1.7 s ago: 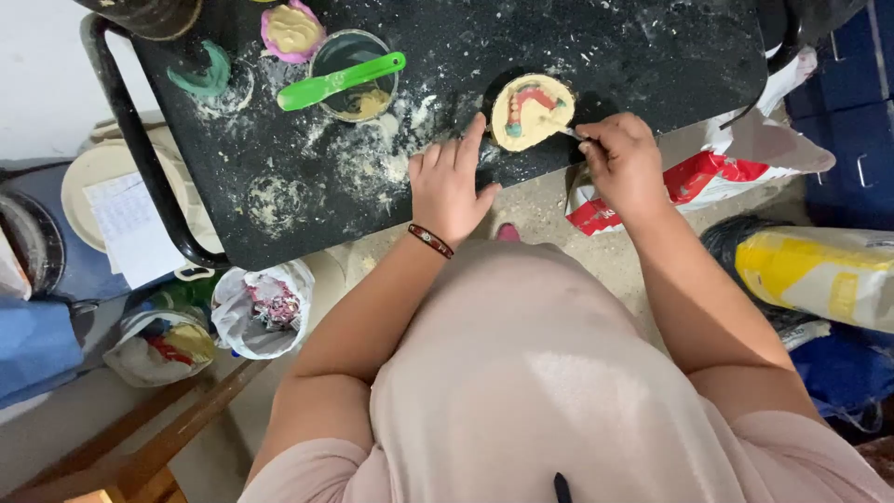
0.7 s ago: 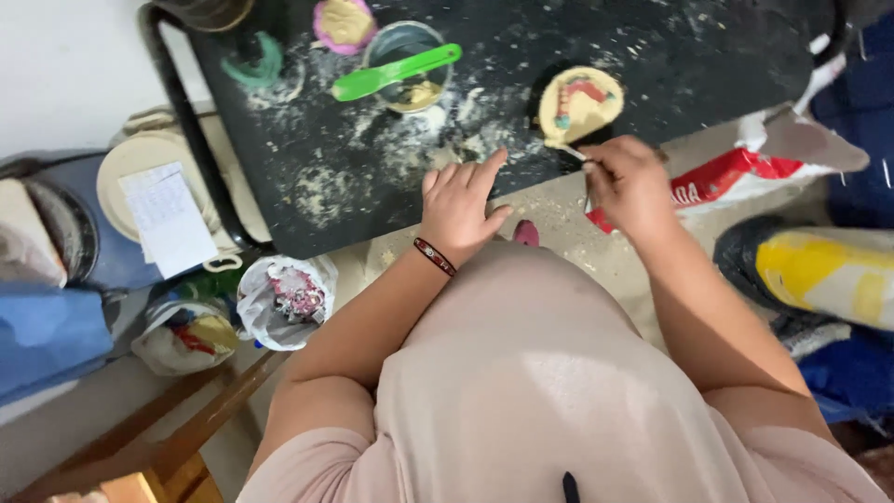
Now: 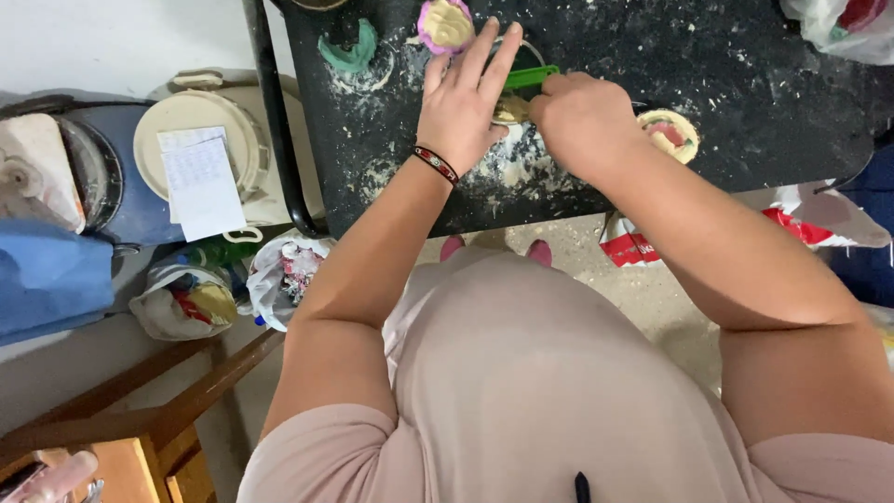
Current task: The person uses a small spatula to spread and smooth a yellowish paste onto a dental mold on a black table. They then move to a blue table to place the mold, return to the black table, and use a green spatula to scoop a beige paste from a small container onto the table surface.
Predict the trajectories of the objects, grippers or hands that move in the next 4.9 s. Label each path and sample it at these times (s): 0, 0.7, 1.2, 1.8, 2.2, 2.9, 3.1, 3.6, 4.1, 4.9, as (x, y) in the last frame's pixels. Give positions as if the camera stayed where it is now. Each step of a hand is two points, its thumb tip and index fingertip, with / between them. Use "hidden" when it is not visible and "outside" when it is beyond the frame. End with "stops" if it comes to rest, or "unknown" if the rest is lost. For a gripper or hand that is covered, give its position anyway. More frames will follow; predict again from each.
small metal spatula knife: (531, 113) (692, 184) (670, 177) (695, 169) (699, 164) (704, 159) (710, 156) (713, 147) (706, 128) (697, 119)
left hand: (501, 122)/(514, 35) (566, 223)/(574, 179) (560, 221)/(573, 189) (556, 220)/(569, 193) (555, 219)/(570, 193) (560, 222)/(569, 194) (556, 219)/(568, 194) stops
right hand: (565, 125)/(552, 122) (692, 188)/(693, 178) (671, 177)/(673, 173) (681, 161)/(675, 162) (674, 156)/(663, 160) (679, 156)/(670, 161) (668, 148)/(664, 151) (674, 148)/(666, 152) (664, 128)/(659, 137) (667, 134)/(656, 139)

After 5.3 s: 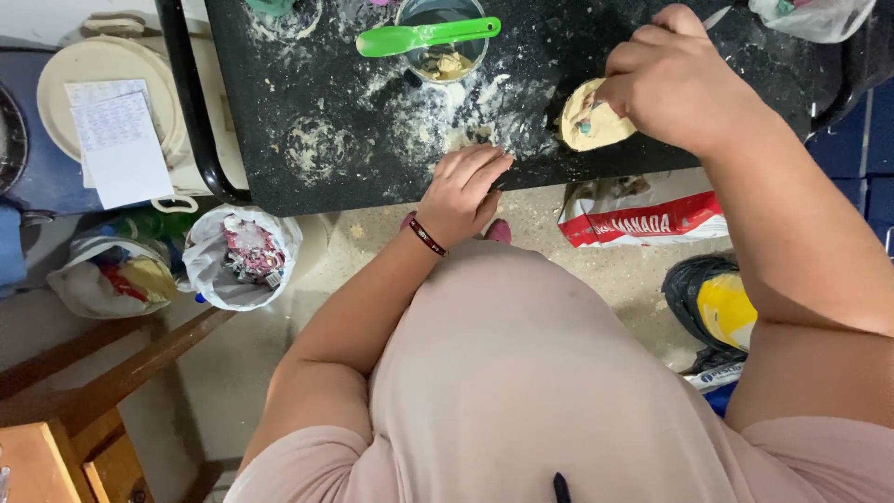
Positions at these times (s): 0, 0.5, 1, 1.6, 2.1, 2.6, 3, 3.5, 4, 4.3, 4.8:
small metal spatula knife: (648, 71) (603, 67) (471, 67) (635, 113) (648, 113) (648, 99) (647, 93) (647, 89) (639, 87) (636, 156) (581, 174)
left hand: (493, 185)/(509, 161) (493, 182)/(508, 157) (441, 80)/outside (483, 154)/(484, 110) (487, 185)/(505, 155) (489, 184)/(505, 157) (487, 183)/(505, 159) (488, 182)/(504, 156) (487, 182)/(504, 158) (517, 181)/(535, 146) (537, 179)/(557, 156)
right hand: (624, 95)/(607, 99) (615, 90)/(596, 59) (500, 74)/(489, 72) (631, 111)/(623, 100) (620, 107)/(614, 114) (613, 101)/(621, 108) (622, 106)/(602, 96) (620, 102)/(601, 92) (636, 84)/(630, 74) (644, 162)/(639, 160) (579, 182)/(584, 171)

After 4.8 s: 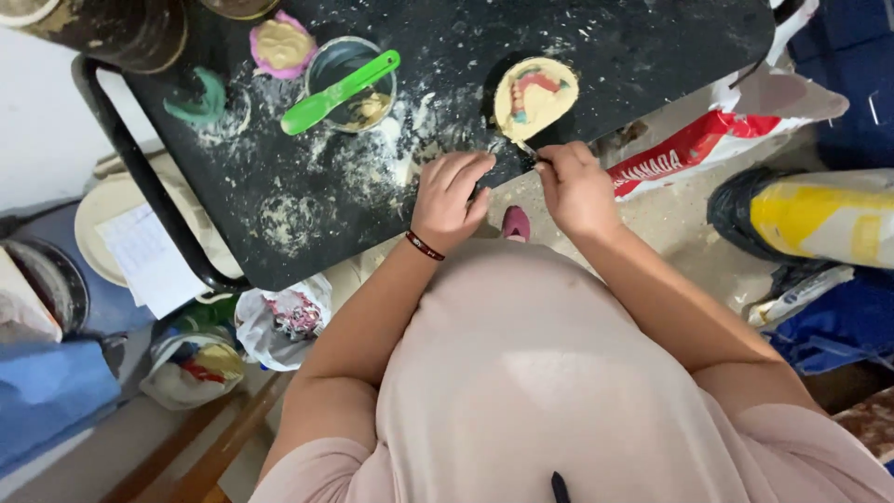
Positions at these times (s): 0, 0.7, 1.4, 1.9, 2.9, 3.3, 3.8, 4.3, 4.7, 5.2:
small metal spatula knife: (539, 158) (560, 150) (569, 130) (580, 128) (570, 138) (570, 131) (578, 122) (574, 121) (577, 110) (576, 104)
yellow dental mold with pink denture: (535, 98) (535, 98) (535, 98) (533, 97) (512, 91) stops
left hand: (486, 186)/(496, 158) (485, 186)/(493, 159) (483, 184)/(492, 159) (492, 167)/(482, 120) (477, 202)/(480, 168) (472, 201)/(479, 174) stops
right hand: (540, 167)/(541, 154) (562, 151)/(557, 148) (572, 129)/(571, 121) (587, 141)/(586, 135) (569, 145)/(565, 132) (579, 137)/(573, 127) (583, 128)/(579, 118) (576, 124)/(573, 119) (580, 110)/(572, 101) (581, 104)/(570, 95)

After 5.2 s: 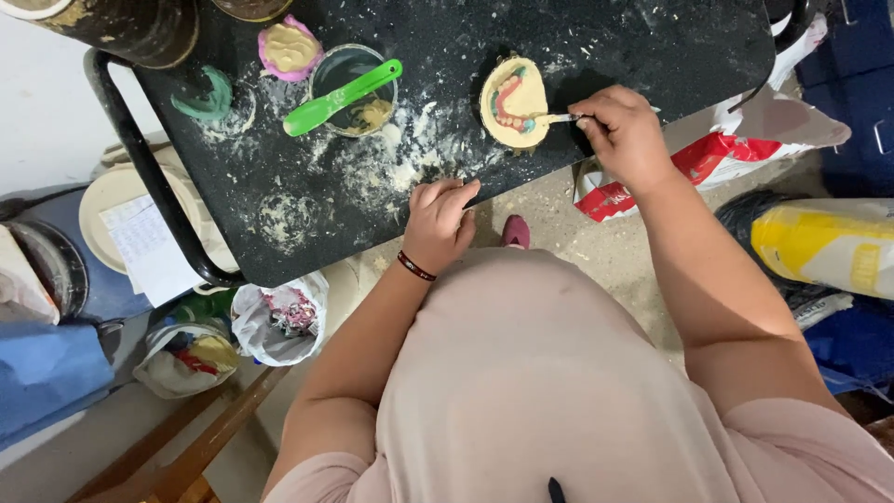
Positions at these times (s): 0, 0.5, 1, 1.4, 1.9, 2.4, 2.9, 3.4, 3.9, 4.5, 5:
small metal spatula knife: (578, 117) (583, 114) (578, 138) (579, 138) (587, 138) (590, 134) (585, 109) (574, 162) (416, 108) (422, 92) (454, 84)
left hand: (464, 209)/(475, 186) (465, 208)/(476, 186) (469, 206)/(480, 182) (471, 208)/(480, 183) (469, 207)/(480, 184) (468, 207)/(480, 184) (467, 207)/(479, 187) (468, 209)/(479, 189) (414, 134)/(339, 34) (408, 101)/(342, 23) (408, 93)/(346, 22)
right hand: (583, 118)/(573, 108) (591, 117)/(580, 103) (583, 147)/(575, 133) (583, 144)/(576, 130) (589, 144)/(585, 132) (593, 139)/(588, 126) (585, 116)/(577, 99) (571, 166)/(566, 150) (436, 118)/(412, 99) (436, 105)/(421, 87) (463, 88)/(469, 92)

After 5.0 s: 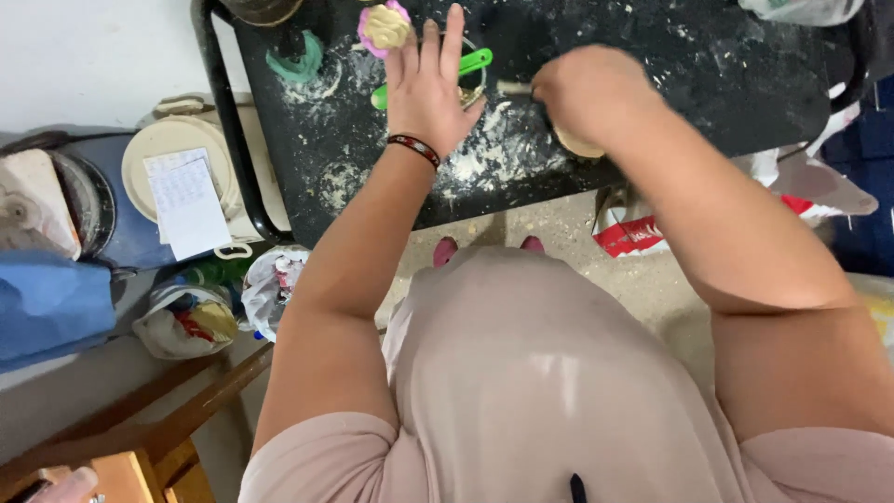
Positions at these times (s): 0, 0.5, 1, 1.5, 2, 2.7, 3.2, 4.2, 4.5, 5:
small metal spatula knife: (534, 89) (652, 113) (645, 170) (660, 151) (646, 109) (660, 120) (659, 134) (661, 101) (656, 112) (647, 143)
left hand: (484, 92)/(453, 14) (547, 165)/(563, 86) (549, 160)/(615, 59) (582, 178)/(574, 78) (565, 186)/(551, 101) (570, 197)/(558, 131) (573, 200)/(575, 156) (566, 208)/(572, 186) (569, 208)/(575, 186) (574, 214)/(579, 184)
right hand: (543, 93)/(545, 100) (643, 120)/(643, 99) (644, 175)/(639, 160) (661, 163)/(660, 149) (655, 100)/(635, 100) (663, 123)/(652, 114) (661, 139)/(653, 123) (655, 100)/(636, 104) (663, 114)/(650, 110) (647, 153)/(650, 139)

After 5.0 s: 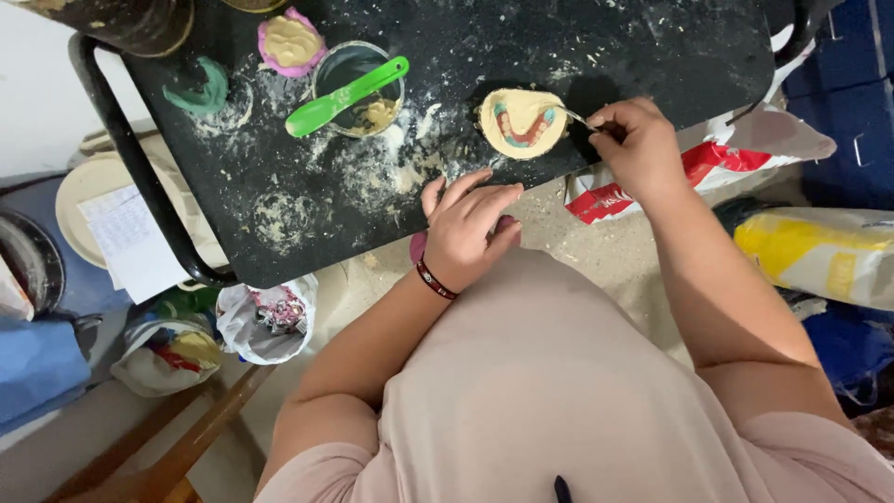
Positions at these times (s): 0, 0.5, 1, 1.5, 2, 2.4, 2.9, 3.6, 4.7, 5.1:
small metal spatula knife: (592, 126) (591, 128) (584, 141) (584, 146) (578, 159) (571, 163) (457, 132) (598, 76) (610, 68) (609, 68)
left hand: (520, 219)/(521, 189) (521, 221)/(523, 193) (522, 222)/(523, 195) (519, 222)/(521, 196) (510, 219)/(512, 195) (503, 221)/(505, 198) (404, 140)/(335, 46) (414, 112)/(356, 20) (506, 201)/(479, 103) (527, 244)/(503, 147)
right hand: (594, 135)/(595, 121) (594, 137)/(594, 124) (587, 151)/(589, 137) (588, 159)/(587, 145) (582, 169)/(580, 155) (575, 174)/(571, 162) (464, 143)/(446, 121) (605, 90)/(599, 86) (622, 82)/(617, 55) (620, 83)/(616, 56)

